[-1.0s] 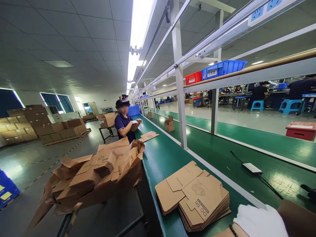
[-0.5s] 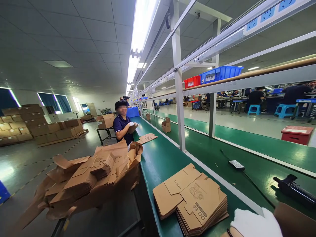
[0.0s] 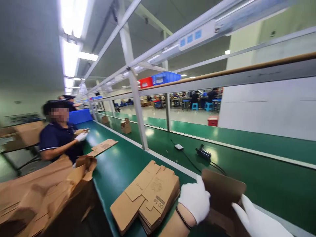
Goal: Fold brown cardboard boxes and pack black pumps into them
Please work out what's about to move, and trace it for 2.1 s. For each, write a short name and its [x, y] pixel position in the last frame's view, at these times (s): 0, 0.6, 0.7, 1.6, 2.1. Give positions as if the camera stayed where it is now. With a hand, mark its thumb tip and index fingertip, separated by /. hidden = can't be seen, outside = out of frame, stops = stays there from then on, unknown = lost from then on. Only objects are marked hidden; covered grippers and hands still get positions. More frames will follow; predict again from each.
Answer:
left hand: [205, 192]/[198, 174] [202, 186]/[198, 172] [202, 186]/[198, 173] [204, 187]/[198, 172] [205, 188]/[198, 172]
right hand: [242, 215]/[234, 204] [240, 201]/[239, 192] stops

